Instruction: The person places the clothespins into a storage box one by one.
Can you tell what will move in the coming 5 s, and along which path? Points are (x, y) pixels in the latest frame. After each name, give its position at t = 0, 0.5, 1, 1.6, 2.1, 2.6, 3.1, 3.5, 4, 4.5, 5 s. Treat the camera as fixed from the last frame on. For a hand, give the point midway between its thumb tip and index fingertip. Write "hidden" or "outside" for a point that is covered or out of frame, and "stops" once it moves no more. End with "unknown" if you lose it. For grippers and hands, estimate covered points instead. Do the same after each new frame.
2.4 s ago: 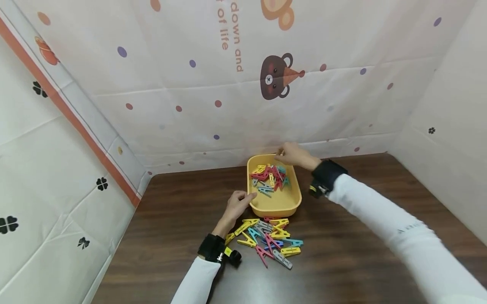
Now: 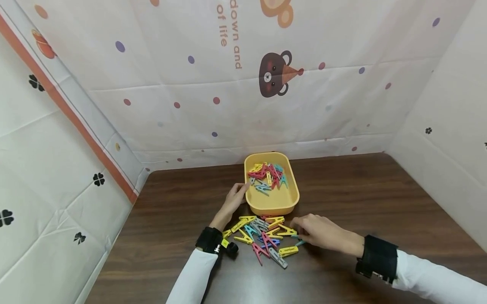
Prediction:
teal clothespin: (300, 242) (286, 166) hidden hidden hidden hidden hidden hidden hidden hidden hidden
yellow clothespin: (288, 231) (288, 231) (288, 231) (288, 231) (288, 231) (288, 217) (288, 204) (265, 148) (265, 160) (259, 167) hidden
right hand: (296, 238) (287, 168) (274, 164) (260, 156) unknown

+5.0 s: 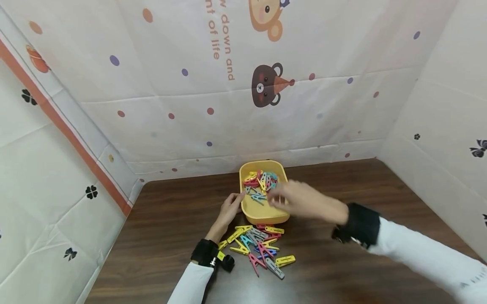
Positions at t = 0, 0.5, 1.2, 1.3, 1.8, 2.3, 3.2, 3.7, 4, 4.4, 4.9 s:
yellow clothespin: (285, 261) (287, 270) (274, 222) (269, 195) (256, 173) (255, 176) hidden hidden hidden hidden hidden
right hand: (271, 208) (290, 277) (277, 221) (271, 198) (264, 178) (263, 171) (288, 171) (283, 173) stops

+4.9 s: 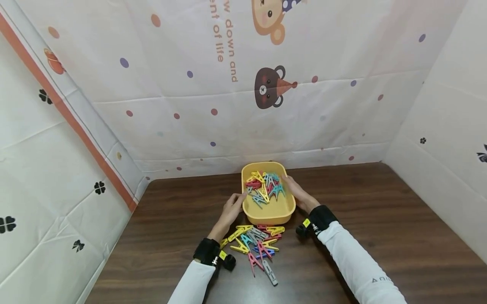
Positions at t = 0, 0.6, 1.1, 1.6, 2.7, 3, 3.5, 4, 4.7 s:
yellow clothespin: (224, 243) (224, 243) (224, 243) (219, 243) (212, 216) (225, 162) (260, 177) (259, 174) hidden
left hand: (247, 197) (240, 195) (235, 209) (238, 261) (212, 221) (227, 167) (260, 189) (262, 189) (229, 262)

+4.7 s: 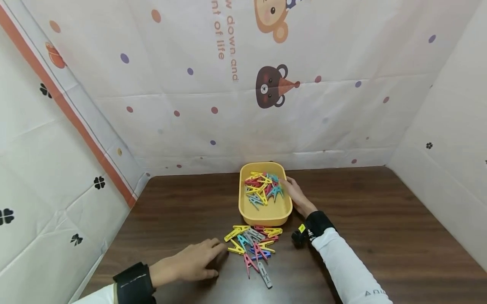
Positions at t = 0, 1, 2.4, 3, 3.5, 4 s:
yellow clothespin: (232, 235) (232, 235) (232, 235) (235, 233) (231, 243) (221, 221)
left hand: (224, 263) (232, 255) (241, 173) (232, 246) (230, 253) (224, 223)

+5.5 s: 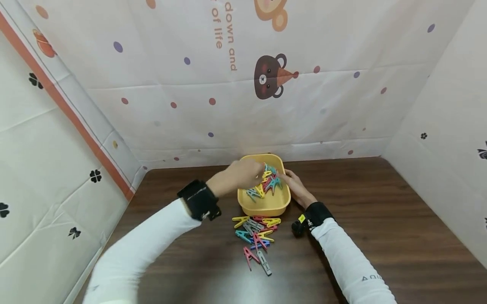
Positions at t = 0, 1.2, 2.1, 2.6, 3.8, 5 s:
gray clothespin: (265, 263) (283, 169) hidden hidden hidden hidden
pink clothespin: (250, 257) (250, 257) (250, 257) (250, 257) (263, 141) hidden
left hand: (262, 184) (283, 174) (255, 166) unknown

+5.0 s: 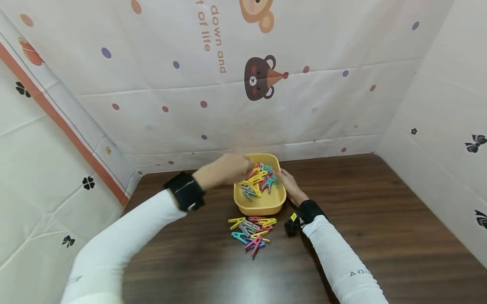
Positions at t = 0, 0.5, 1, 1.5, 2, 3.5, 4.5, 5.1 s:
left hand: (250, 178) (262, 263) (263, 252) (263, 183) (256, 164) (255, 259) (254, 177) (255, 181)

